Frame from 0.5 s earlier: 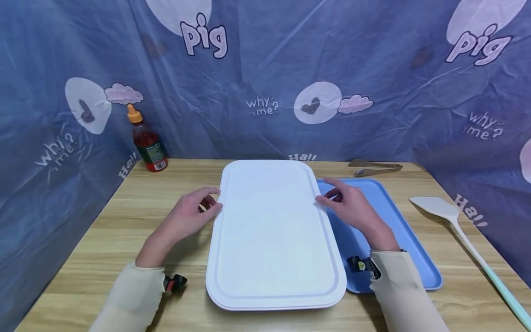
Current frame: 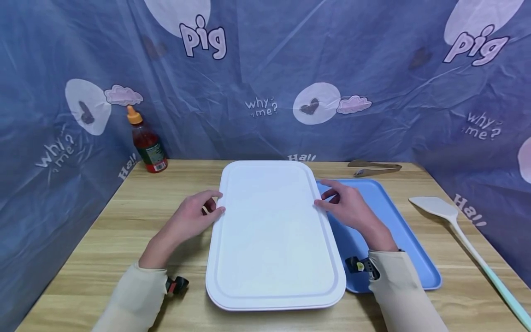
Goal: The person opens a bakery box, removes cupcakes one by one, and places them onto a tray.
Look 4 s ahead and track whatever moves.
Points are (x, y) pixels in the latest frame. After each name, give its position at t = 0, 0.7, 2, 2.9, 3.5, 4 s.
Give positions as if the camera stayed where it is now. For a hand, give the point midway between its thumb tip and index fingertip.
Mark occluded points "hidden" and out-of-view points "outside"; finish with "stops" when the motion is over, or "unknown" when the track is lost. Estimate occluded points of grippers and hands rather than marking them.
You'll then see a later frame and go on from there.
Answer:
white rectangular box lid: (272, 224) (272, 224) (268, 220) (230, 229) (192, 238) (161, 246)
left hand: (227, 204) (228, 205) (224, 203) (181, 204) (144, 215) (116, 224)
right hand: (324, 192) (323, 195) (321, 193) (290, 207) (253, 218) (220, 228)

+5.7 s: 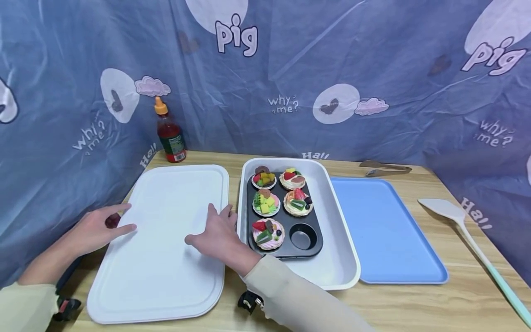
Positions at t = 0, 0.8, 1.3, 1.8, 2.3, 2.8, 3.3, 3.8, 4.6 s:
left hand: (132, 218) (141, 220) (141, 225) (159, 210) (207, 197) (241, 194) (247, 200) (249, 203) (249, 203)
right hand: (202, 221) (202, 221) (199, 223) (189, 223) (223, 190) (253, 169) (263, 166) (263, 174) (264, 175)

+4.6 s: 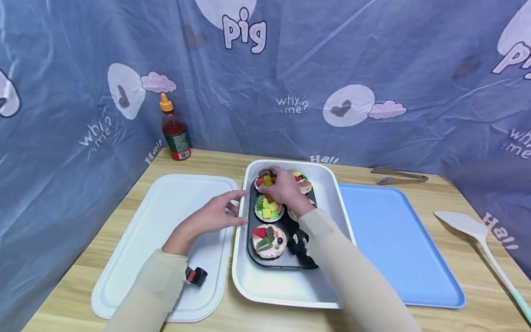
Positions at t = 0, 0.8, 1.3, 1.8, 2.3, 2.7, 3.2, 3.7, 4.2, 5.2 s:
chocolate cupcake with red and yellow fruit: (265, 181) (266, 181) (267, 181) (269, 180) (270, 177) (270, 177) (280, 172) (295, 172) (304, 175) (325, 173)
right hand: (269, 177) (267, 179) (268, 178) (270, 176) (270, 173) (271, 171) (280, 165) (298, 163) (306, 168) (328, 164)

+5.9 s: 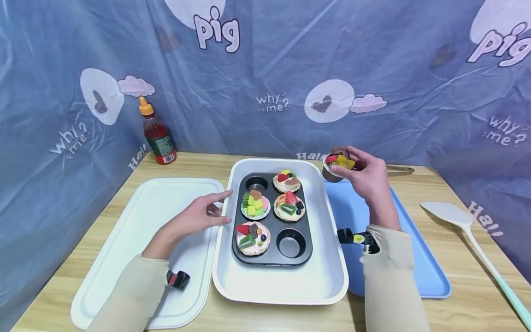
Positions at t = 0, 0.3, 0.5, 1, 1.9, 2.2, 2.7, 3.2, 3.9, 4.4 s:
chocolate cupcake with red and yellow fruit: (339, 165) (342, 169) (343, 171) (340, 177) (338, 182) stops
right hand: (347, 155) (352, 160) (351, 163) (348, 171) (346, 177) (346, 178) (345, 178) (347, 176) (358, 159) (335, 155)

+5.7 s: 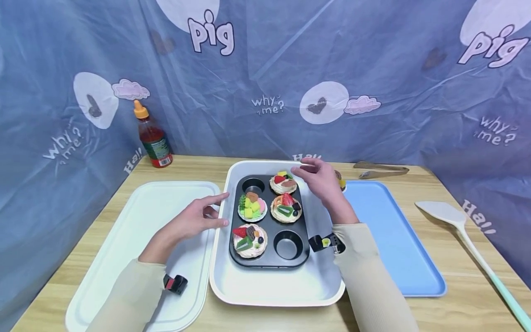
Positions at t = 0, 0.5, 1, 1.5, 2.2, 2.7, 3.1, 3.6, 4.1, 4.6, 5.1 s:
right hand: (302, 164) (291, 164) (287, 166) (284, 172) (284, 175) (284, 177) (283, 177) (285, 176) (286, 175) (287, 175) (290, 171)

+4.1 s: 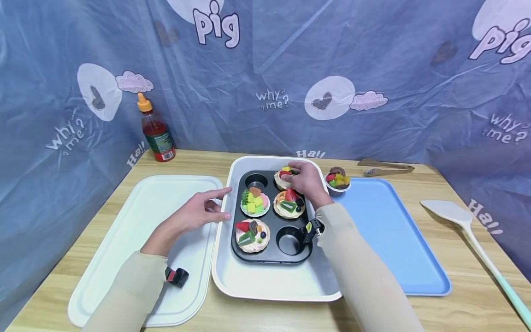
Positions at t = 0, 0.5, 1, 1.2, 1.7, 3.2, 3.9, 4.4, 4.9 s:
cream cupcake with strawberry and brown cookie: (288, 177) (288, 177) (290, 174) (290, 174) (290, 172) (345, 164) (372, 172) (370, 179) (370, 181)
right hand: (290, 171) (290, 171) (294, 167) (293, 167) (295, 162) (353, 150) (382, 161) (381, 169) (379, 172)

